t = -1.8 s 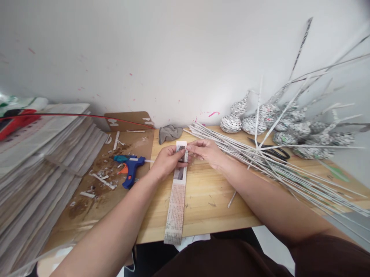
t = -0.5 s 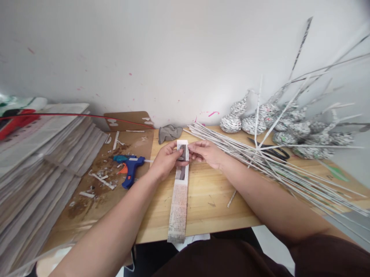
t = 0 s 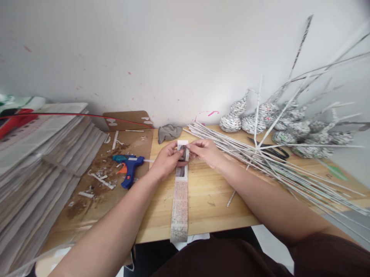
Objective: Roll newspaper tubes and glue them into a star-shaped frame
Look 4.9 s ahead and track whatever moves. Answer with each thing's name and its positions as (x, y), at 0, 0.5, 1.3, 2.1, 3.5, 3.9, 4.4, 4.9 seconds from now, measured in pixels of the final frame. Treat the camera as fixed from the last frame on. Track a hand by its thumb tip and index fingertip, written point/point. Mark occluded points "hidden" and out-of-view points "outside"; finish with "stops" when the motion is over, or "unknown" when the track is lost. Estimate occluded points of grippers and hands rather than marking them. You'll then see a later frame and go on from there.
left hand: (190, 150)/(188, 145) (184, 147)/(188, 148) (185, 144)/(187, 147) (187, 147)/(189, 151) (192, 154)/(190, 151) stops

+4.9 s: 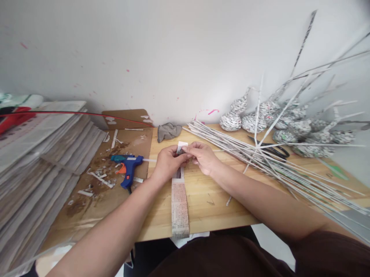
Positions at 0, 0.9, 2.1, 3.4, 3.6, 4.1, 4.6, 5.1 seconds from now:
left hand: (194, 155)/(189, 153) (193, 153)/(191, 154) (195, 154)/(194, 158) (197, 156)/(195, 158) (197, 157)/(195, 159) (198, 158)/(194, 160) (197, 156)/(196, 158) (197, 157)/(197, 159)

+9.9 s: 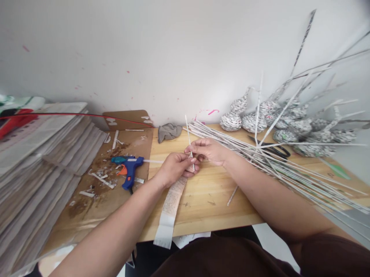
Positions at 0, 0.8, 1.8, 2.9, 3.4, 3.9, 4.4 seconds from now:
newspaper strip rolled into a tube: (176, 189) (178, 189) (176, 188) (179, 188) (180, 187) (179, 182) (177, 181)
grey cloth: (169, 132) (169, 132) (169, 132) (169, 132) (169, 132) (169, 132) (162, 134)
left hand: (201, 159)/(199, 165) (200, 159)/(200, 165) (200, 159)/(200, 166) (201, 161)/(202, 167) (201, 160)/(202, 167) (195, 153)/(198, 160) (191, 150)/(195, 156)
right hand: (187, 147)/(187, 152) (186, 145)/(188, 147) (186, 148)/(187, 152) (187, 148)/(190, 152) (187, 148)/(193, 151) (190, 135)/(188, 145) (165, 134)/(167, 132)

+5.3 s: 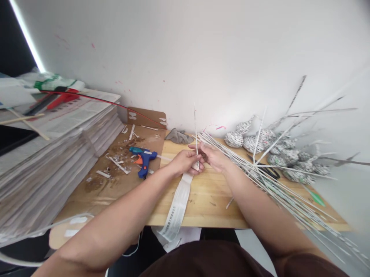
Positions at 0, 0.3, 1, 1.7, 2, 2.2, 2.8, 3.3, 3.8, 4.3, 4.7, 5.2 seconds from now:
newspaper strip rolled into a tube: (187, 178) (188, 181) (189, 183) (191, 182) (192, 182) (194, 182) (195, 182) (193, 182) (194, 182) (195, 183) (196, 183) (203, 178)
left hand: (206, 155)/(204, 162) (210, 162)/(206, 169) (211, 167)/(208, 172) (210, 166)/(209, 172) (211, 166)/(209, 173) (211, 167)/(209, 173) (212, 166)/(210, 172) (210, 167)/(208, 174) (212, 166)/(209, 173) (214, 169)/(212, 176) stops
right hand: (199, 143)/(189, 148) (199, 149)/(197, 152) (202, 151)/(198, 157) (204, 152)/(202, 155) (203, 152)/(204, 156) (203, 152)/(204, 155) (203, 155)/(202, 157) (203, 154)/(201, 156) (205, 153)/(200, 155) (207, 150)/(206, 153) stops

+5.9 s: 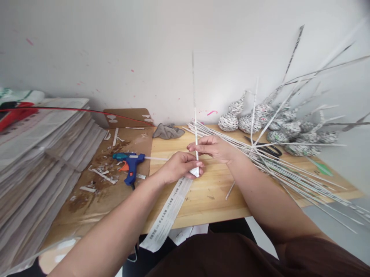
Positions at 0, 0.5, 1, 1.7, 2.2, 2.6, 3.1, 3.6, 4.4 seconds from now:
newspaper strip rolled into a tube: (195, 172) (196, 169) (196, 159) (198, 152) (197, 138) (197, 123) (209, 109) (220, 98) (222, 88)
right hand: (194, 148)/(190, 148) (195, 143)/(194, 146) (195, 147)/(193, 148) (195, 144)/(194, 145) (195, 144)/(192, 146) (194, 149)/(195, 149) (199, 150)/(195, 149) (201, 155)/(200, 151) (201, 155)/(198, 153)

